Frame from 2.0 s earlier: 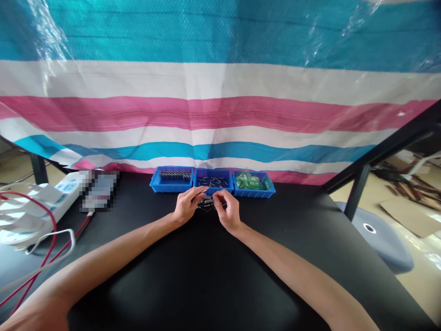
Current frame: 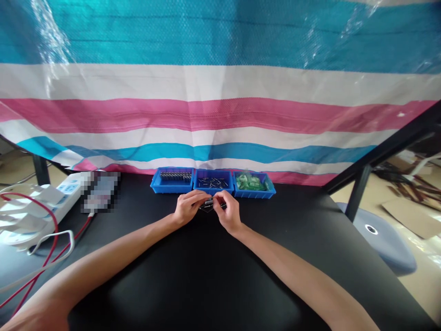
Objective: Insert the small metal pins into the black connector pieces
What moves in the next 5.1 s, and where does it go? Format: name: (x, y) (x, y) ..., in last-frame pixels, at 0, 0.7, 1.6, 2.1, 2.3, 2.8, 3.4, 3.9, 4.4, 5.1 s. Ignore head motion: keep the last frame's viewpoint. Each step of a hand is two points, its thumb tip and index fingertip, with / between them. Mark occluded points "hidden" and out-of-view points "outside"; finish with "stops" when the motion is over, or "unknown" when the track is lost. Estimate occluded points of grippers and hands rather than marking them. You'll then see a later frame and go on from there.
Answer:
small metal pin: (212, 198) (212, 198) hidden hidden hidden (221, 193) (215, 195) stops

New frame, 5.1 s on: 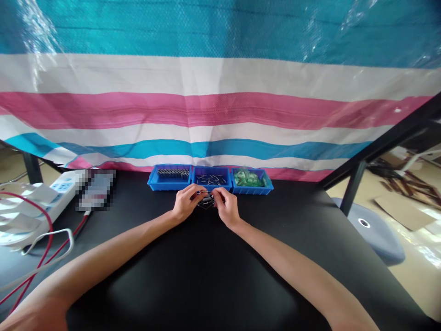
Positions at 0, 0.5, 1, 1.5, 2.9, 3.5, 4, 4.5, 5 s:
left hand: (206, 194)/(206, 192) (205, 195)/(200, 201) (206, 194)/(206, 188) (204, 193)/(204, 190) (201, 191)/(202, 191) (203, 192)/(204, 191) (204, 192)/(205, 191) (206, 193)/(207, 193) (206, 195)/(208, 195)

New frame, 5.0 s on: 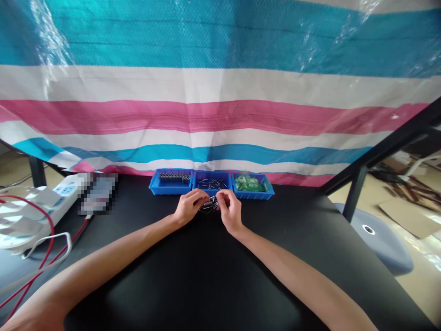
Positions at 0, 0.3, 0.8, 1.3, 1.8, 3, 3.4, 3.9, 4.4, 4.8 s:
right hand: (218, 196)/(217, 196) (217, 196)/(217, 197) (216, 196)/(218, 205) (215, 197)/(217, 208) (214, 197)/(215, 206) (214, 197)/(214, 204) (215, 196)/(215, 204) (215, 197)/(215, 205) (214, 196)/(214, 203) (214, 197)/(211, 201)

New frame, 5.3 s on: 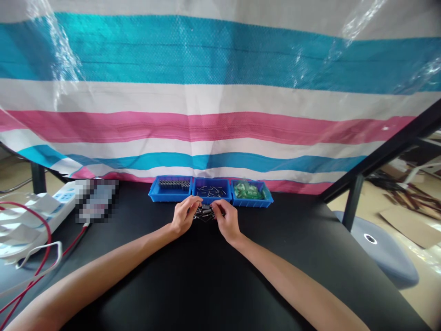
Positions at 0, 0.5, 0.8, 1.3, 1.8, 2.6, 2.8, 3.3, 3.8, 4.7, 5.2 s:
small metal pin: (212, 203) (208, 203) (207, 205) (216, 195) hidden hidden hidden hidden hidden hidden hidden
right hand: (213, 204)/(211, 208) (211, 208)/(207, 205) (208, 209)/(205, 208) (218, 199)/(216, 208) (210, 209)/(207, 208) (205, 215)/(204, 218) (210, 208)/(207, 210) (209, 209)/(205, 208) (212, 207)/(207, 206) (215, 205)/(211, 205) (210, 208)/(207, 212)

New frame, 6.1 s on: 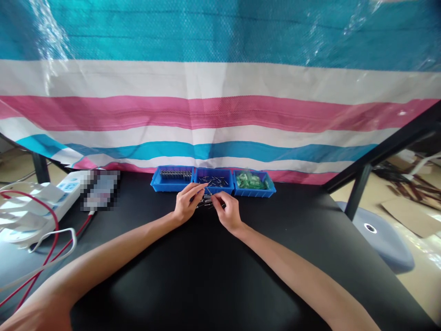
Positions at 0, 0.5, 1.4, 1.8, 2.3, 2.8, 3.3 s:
right hand: (213, 198)/(212, 204) (214, 197)/(213, 202) (213, 198)/(213, 204) (212, 200)/(212, 206) (213, 200)/(212, 206) (212, 198)/(210, 198) (215, 196)/(211, 195)

